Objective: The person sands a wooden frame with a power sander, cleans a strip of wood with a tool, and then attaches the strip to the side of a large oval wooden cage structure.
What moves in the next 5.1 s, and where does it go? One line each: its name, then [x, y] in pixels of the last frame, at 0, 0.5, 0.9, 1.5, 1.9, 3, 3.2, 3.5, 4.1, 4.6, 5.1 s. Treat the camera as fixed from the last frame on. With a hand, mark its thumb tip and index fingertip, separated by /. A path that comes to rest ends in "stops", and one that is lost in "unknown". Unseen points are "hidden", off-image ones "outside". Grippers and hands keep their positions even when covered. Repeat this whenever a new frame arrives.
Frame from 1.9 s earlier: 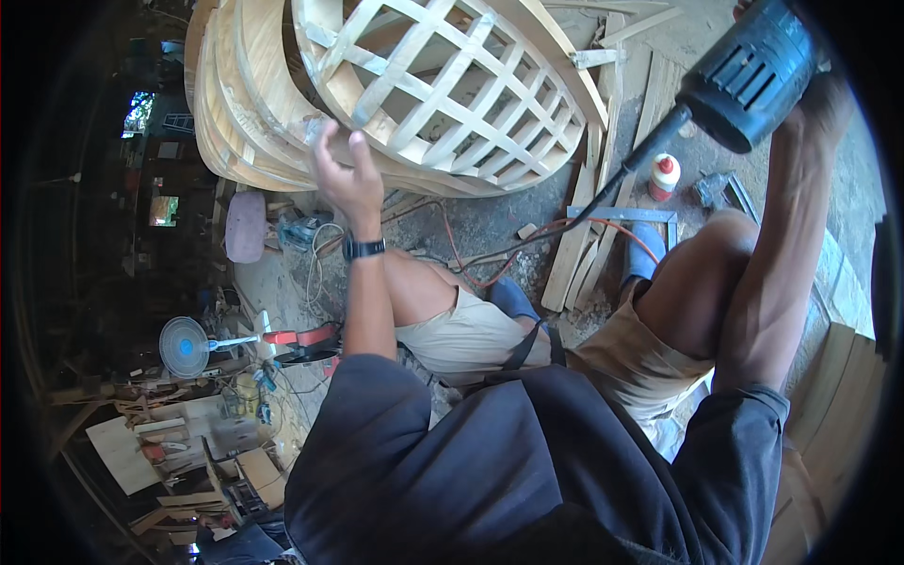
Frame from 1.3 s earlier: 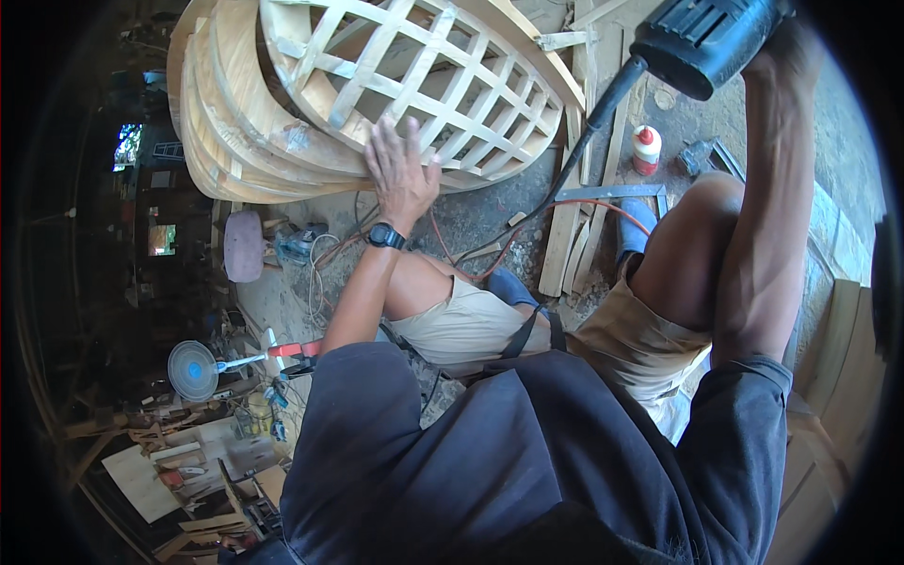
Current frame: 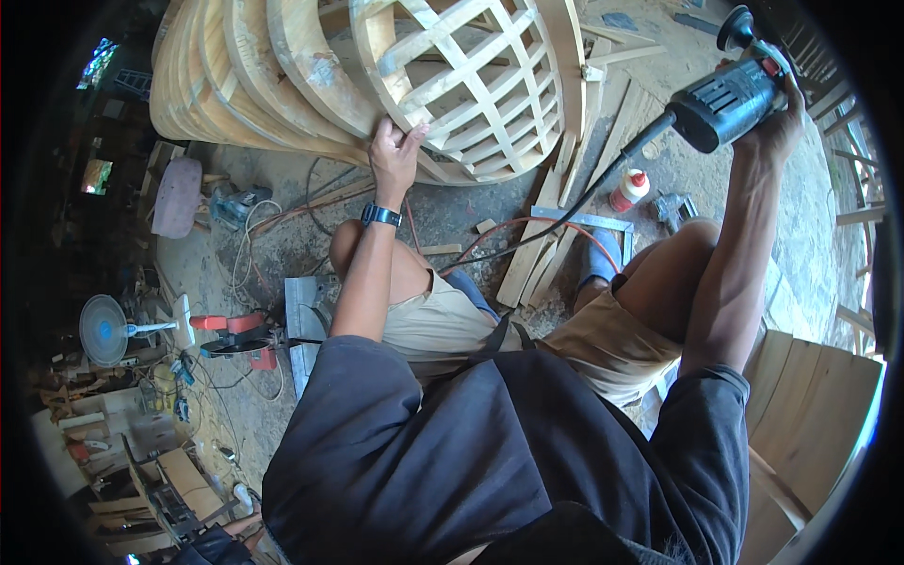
dark teal angle grinder with sanding disc: [730, 96] [711, 87] [711, 93] [699, 97] [715, 106] [714, 89] [717, 94] [724, 94] [706, 90] stops
left hand: [425, 126]/[410, 119] [414, 133]/[400, 114] [421, 127]/[416, 114] [466, 173]/[452, 165] [509, 134]/[482, 109] [469, 15]/outside outside outside outside stops
right hand: [785, 75]/[762, 52] [775, 61]/[746, 43] [777, 61]/[753, 44] [787, 69]/[772, 55] [802, 89]/[791, 72] [774, 73]/[752, 55] [773, 76]/[751, 57] [779, 80]/[757, 62] [774, 73]/[750, 56] [771, 70]/[748, 52] [765, 65]/[741, 48]

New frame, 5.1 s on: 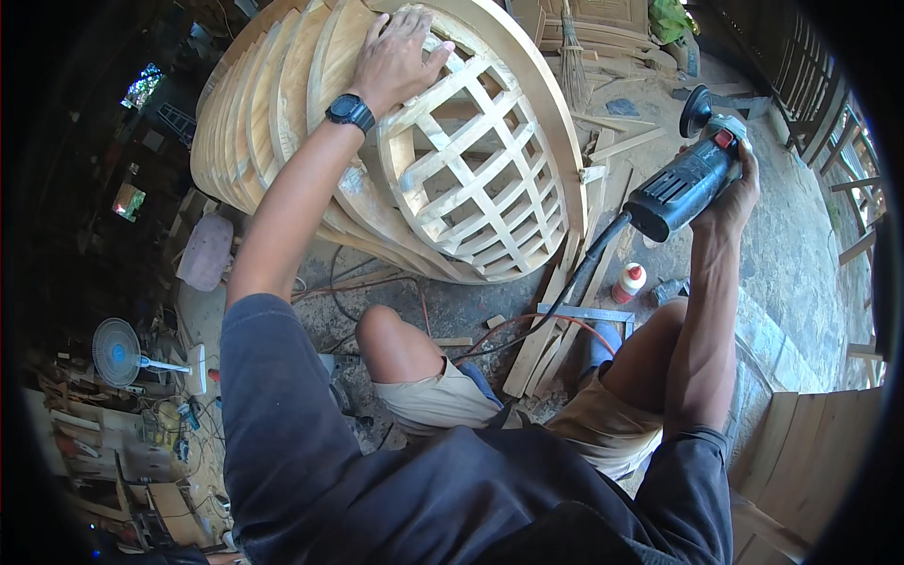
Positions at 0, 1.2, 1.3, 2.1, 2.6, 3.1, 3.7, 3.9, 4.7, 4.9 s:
left hand: [454, 51]/[439, 13] [487, 166]/[488, 144] [485, 157]/[482, 140] [410, 169]/[389, 140] [412, 182]/[388, 151] [406, 181]/[384, 149] [410, 187]/[387, 154] [425, 208]/[390, 176] [340, 172]/[316, 168] [330, 163]/[328, 157]

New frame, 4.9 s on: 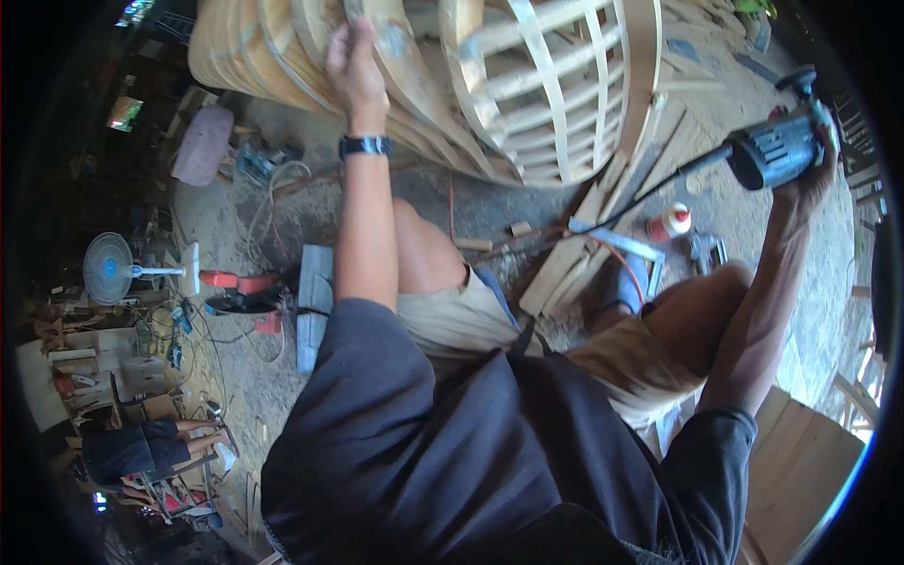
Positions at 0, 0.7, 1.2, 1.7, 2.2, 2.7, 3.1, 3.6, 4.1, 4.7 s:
dark teal angle grinder with sanding disc: [780, 145] [584, 284] [494, 246] [500, 238] stops
left hand: [361, 23]/[358, 18] [399, 66]/[386, 41] [402, 79]/[395, 74] [397, 76]/[392, 65] [404, 71]/[397, 65] [456, 53]/[364, 26] [443, 67]/[385, 45] [435, 66]/[385, 37] [418, 71]/[371, 46] [399, 80]/[355, 62]
right hand: [821, 129]/[809, 109] [596, 255]/[571, 263] [500, 224]/[484, 230] [512, 247]/[519, 256] [531, 245]/[538, 245] [565, 202]/[562, 207] [570, 187]/[561, 190] [555, 176]/[547, 177] [567, 174]/[560, 186] [572, 174]/[566, 189]

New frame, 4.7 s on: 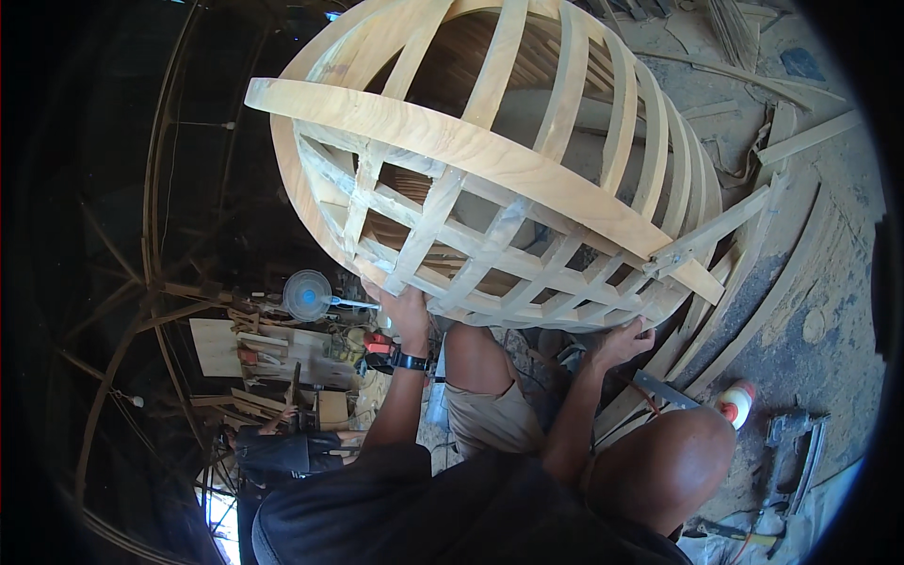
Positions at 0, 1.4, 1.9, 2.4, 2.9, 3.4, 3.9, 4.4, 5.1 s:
left hand: [411, 273]/[380, 262] [427, 258]/[407, 241] [438, 279]/[405, 259] [454, 303]/[407, 280] [460, 303]/[433, 275] [458, 302]/[447, 283] [461, 300]/[454, 285] stops
right hand: [643, 318]/[649, 328] [566, 321]/[578, 292] [420, 299]/[445, 254] [567, 331]/[584, 300] [398, 316]/[437, 247] [597, 404]/[616, 386] [590, 398]/[598, 402] [603, 405]/[614, 405] [599, 415]/[618, 406]

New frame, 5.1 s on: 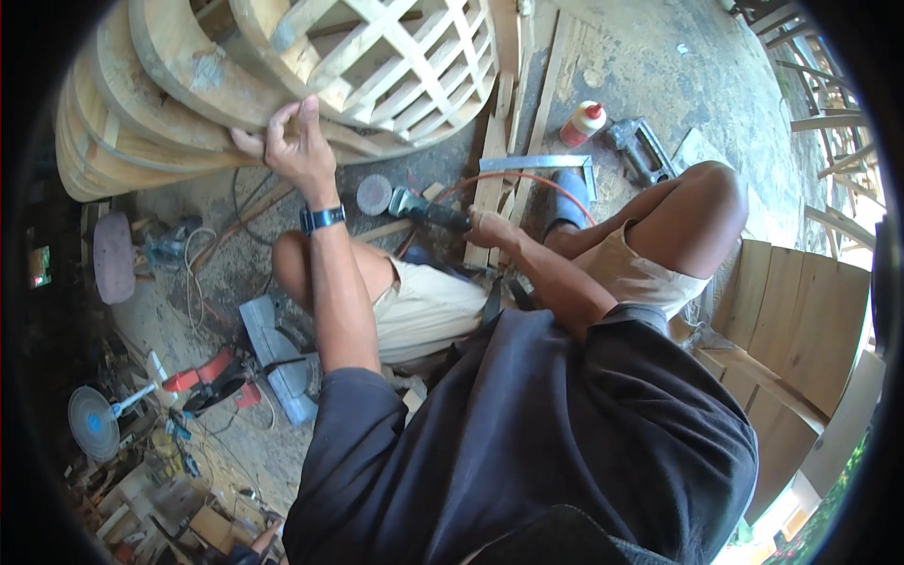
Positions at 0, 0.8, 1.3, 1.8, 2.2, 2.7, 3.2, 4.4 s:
left hand: [320, 98]/[299, 100] [332, 91]/[246, 113] [334, 92]/[245, 120] [333, 99]/[245, 127] [313, 104]/[254, 121] [268, 119]/[273, 115] [252, 127]/[266, 128] [228, 144]/[248, 135]

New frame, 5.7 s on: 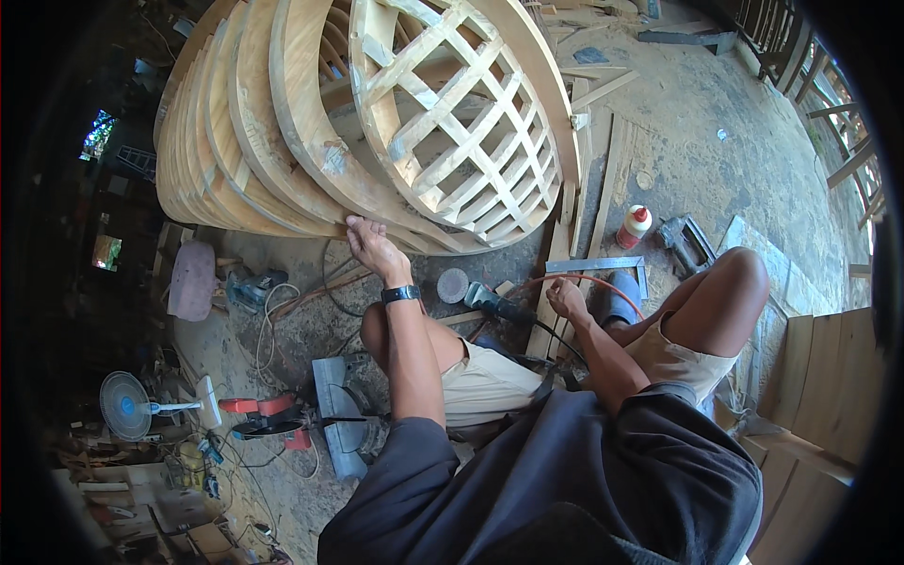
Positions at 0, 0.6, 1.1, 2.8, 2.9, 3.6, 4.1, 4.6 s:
metal carpenter's square: [607, 263] [608, 264] [610, 264] [594, 252] [604, 250] [585, 188] [636, 4] hidden
left hand: [347, 218]/[361, 214] [350, 218]/[357, 215] [354, 217]/[358, 214] [380, 199]/[381, 203] [383, 197]/[380, 200] [376, 209]/[380, 210] stops
right hand: [549, 289]/[553, 290] [585, 273]/[590, 264] [596, 273]/[599, 257] [608, 275]/[617, 248] [605, 279]/[617, 248] [580, 181]/[589, 170] outside outside

